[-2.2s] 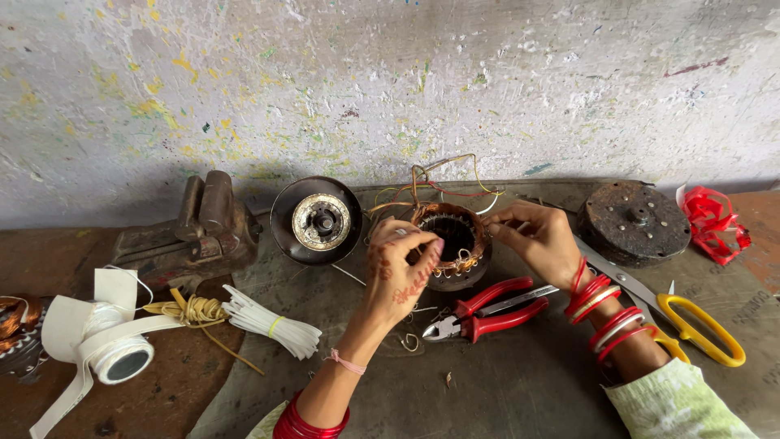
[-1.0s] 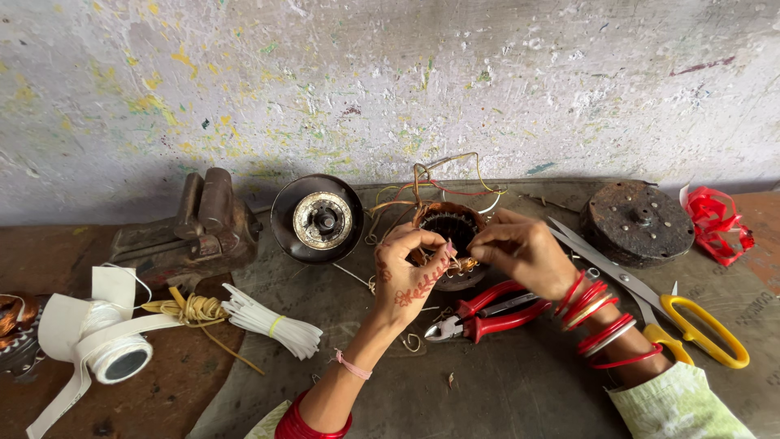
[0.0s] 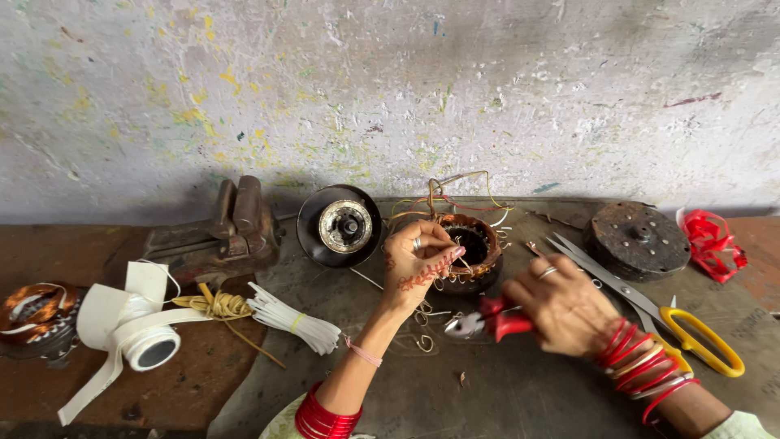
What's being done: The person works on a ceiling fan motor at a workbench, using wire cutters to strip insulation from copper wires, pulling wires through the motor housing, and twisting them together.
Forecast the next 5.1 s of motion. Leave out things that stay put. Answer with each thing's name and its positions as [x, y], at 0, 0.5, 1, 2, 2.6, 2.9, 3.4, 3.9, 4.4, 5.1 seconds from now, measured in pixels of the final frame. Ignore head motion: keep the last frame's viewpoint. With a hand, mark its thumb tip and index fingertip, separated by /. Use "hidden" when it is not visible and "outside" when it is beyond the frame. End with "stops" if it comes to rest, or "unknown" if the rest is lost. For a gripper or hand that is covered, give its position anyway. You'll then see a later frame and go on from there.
red-handled cutting pliers: [495, 321] [522, 260] [519, 262] [510, 274] [510, 270] [511, 271] [516, 264] [513, 272] [516, 276] [500, 347]
left hand: [460, 250]/[448, 240] [463, 253]/[455, 245] [465, 257]/[458, 249] [466, 255]/[455, 252] [464, 257]/[455, 254] [466, 257]/[456, 254] [466, 259]/[456, 255] [467, 260]/[457, 256] [460, 251]/[451, 248] [450, 306]/[457, 297]
right hand: [538, 323]/[502, 287] [547, 272]/[536, 223] [540, 272]/[531, 222] [527, 278]/[538, 256] [537, 275]/[532, 240] [539, 280]/[532, 241] [530, 263]/[532, 229] [533, 270]/[539, 243] [531, 279]/[540, 259] [537, 283]/[539, 274]

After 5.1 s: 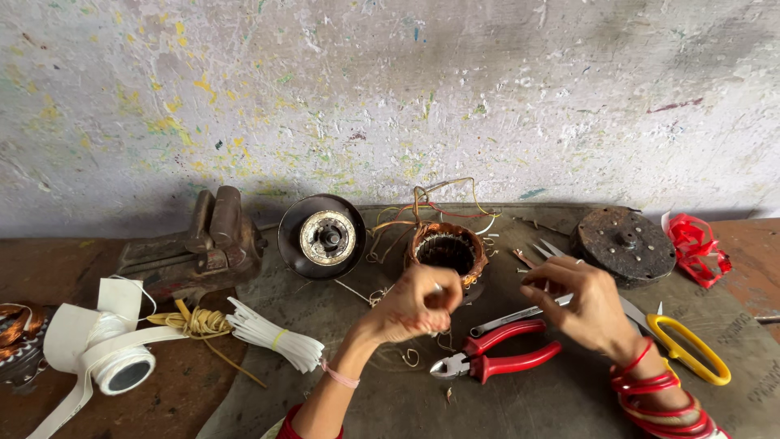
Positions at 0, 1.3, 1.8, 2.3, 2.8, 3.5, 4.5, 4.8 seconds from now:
silver ring wrench: [518, 316] [493, 329] [490, 329] [535, 269] [465, 245] [375, 347] hidden hidden
left hand: [440, 320]/[447, 311] [464, 280]/[456, 275] [456, 284]/[461, 267] [474, 287]/[464, 282] [390, 234]/[394, 264] [302, 330]/[313, 318] [457, 305]/[451, 272] [461, 295]/[449, 284]
right hand: [529, 294]/[531, 284] [509, 326]/[509, 320] [506, 325]/[509, 321] [494, 286]/[491, 270] [519, 250]/[526, 214] [510, 263]/[513, 244] [540, 410]/[497, 340] [527, 393]/[492, 340]

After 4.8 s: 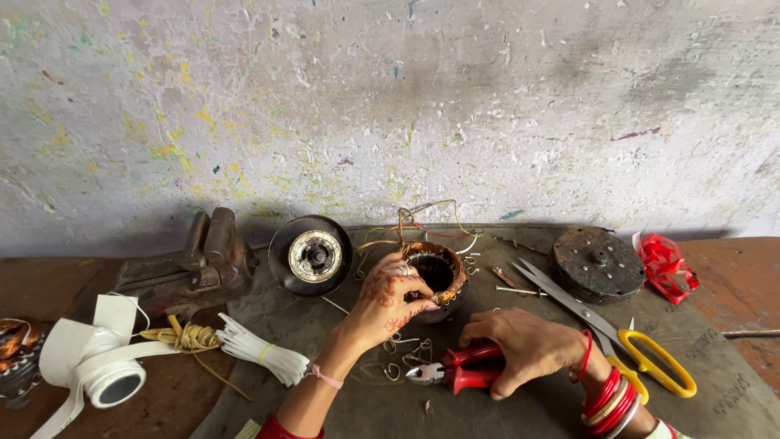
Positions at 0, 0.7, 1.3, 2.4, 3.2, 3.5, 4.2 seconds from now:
red-handled cutting pliers: [463, 370] [500, 253] [495, 257] [497, 259] [490, 264] stops
left hand: [436, 306]/[427, 296] [433, 300]/[427, 298] [433, 293]/[428, 287] stops
right hand: [496, 398]/[465, 349] [506, 287]/[487, 268] [488, 273]/[497, 250] [514, 275]/[508, 243] [497, 279]/[497, 251] stops

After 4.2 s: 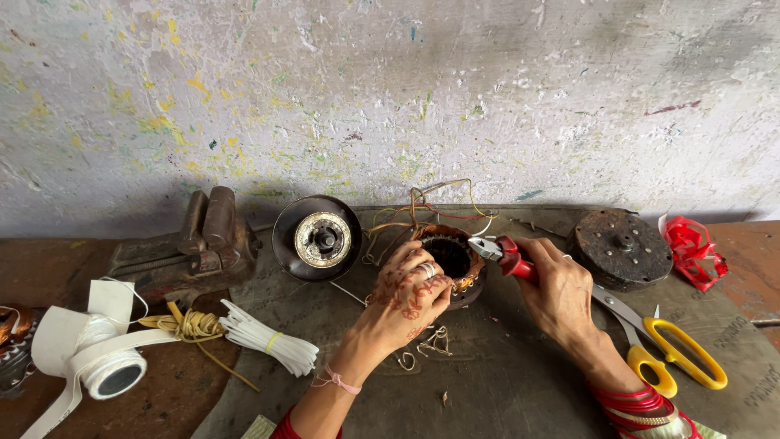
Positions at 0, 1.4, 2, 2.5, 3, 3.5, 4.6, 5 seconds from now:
red-handled cutting pliers: [508, 256] [503, 257] [504, 260] [498, 270] [489, 271] [475, 282] [473, 288] [479, 281]
left hand: [450, 285]/[442, 287] [448, 276]/[439, 282] [452, 280]/[449, 278] [438, 264]/[434, 261] [440, 266]/[437, 262] [446, 269]/[442, 270] [445, 267]/[438, 270] [442, 263]/[437, 266]
right hand: [517, 272]/[517, 241] [517, 274]/[513, 241] [518, 276]/[515, 244] [520, 283]/[506, 242] [509, 285]/[497, 240] [499, 286]/[486, 247] [480, 295]/[488, 264] [500, 285]/[492, 251]

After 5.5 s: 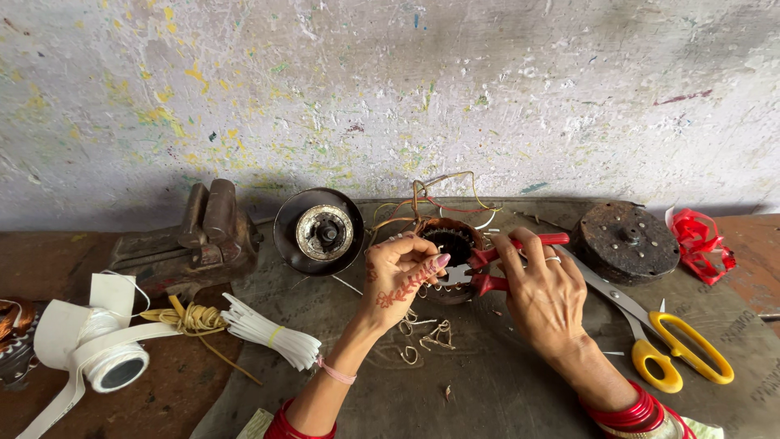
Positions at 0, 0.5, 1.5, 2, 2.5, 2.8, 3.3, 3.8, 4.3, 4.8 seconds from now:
red-handled cutting pliers: [487, 270] [481, 275] [482, 281] [481, 276] [477, 273] [475, 277] [474, 281] [477, 277] [480, 274] [485, 278]
right hand: [517, 278]/[498, 236] [508, 279]/[499, 243] [492, 279]/[500, 258] [515, 277]/[501, 244] [511, 273]/[496, 234] [504, 268]/[497, 241] [497, 273]/[502, 257] [507, 269]/[496, 238] [511, 266]/[498, 236] [520, 261]/[509, 239]

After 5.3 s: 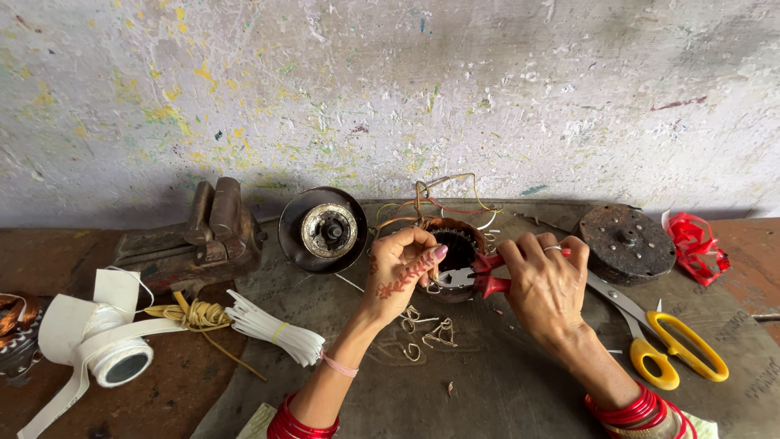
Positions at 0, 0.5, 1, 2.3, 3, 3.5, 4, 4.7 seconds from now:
red-handled cutting pliers: [484, 274] [486, 273] [478, 328] [495, 328] stops
copper-wound motor stator with lead wires: [450, 256] [450, 256] [450, 256] [442, 250] [437, 244] stops
left hand: [442, 250]/[439, 255] [441, 251]/[438, 258] [436, 272]/[425, 289] [448, 294]/[436, 259] [442, 254]/[435, 252] [433, 248]/[431, 242] [435, 276]/[427, 271] [440, 265]/[437, 251]
right hand: [502, 269]/[508, 255] [512, 273]/[505, 235] [502, 305]/[480, 281] [486, 237]/[481, 224] [471, 249]/[462, 236] [463, 272]/[450, 258] stops

